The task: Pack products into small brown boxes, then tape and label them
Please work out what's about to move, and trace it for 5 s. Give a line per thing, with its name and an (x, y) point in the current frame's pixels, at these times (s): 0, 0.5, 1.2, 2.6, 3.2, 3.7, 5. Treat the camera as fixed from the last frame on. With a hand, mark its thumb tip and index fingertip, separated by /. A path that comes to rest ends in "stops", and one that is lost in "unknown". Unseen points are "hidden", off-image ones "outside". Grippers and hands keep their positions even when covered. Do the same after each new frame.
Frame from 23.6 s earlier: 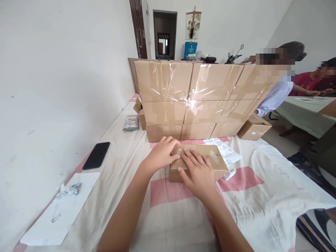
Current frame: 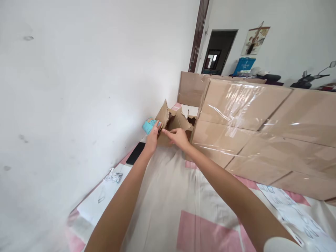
small brown box with torn flaps: (170, 127) (199, 207) (250, 235) outside outside outside outside
blue snack packet: (151, 126) outside outside outside hidden hidden hidden
left hand: (155, 126)/(158, 121) outside outside/(206, 249) outside outside outside outside/(220, 230)
right hand: (162, 130)/(170, 139) outside outside unknown

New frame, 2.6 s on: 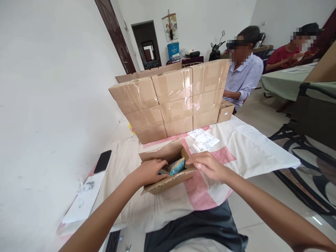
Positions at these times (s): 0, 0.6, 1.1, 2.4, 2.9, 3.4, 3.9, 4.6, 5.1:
small brown box with torn flaps: (167, 170) (163, 170) (163, 174) (163, 171) (164, 165) (164, 162) stops
blue snack packet: (175, 167) (160, 176) (160, 176) hidden hidden hidden hidden hidden hidden
left hand: (167, 175)/(167, 167) (152, 169)/(152, 175) (142, 170)/(145, 177) (131, 171)/(147, 161) (169, 174)/(170, 163) (168, 169)/(169, 159) stops
right hand: (195, 164)/(186, 166) (180, 163)/(177, 163) unknown

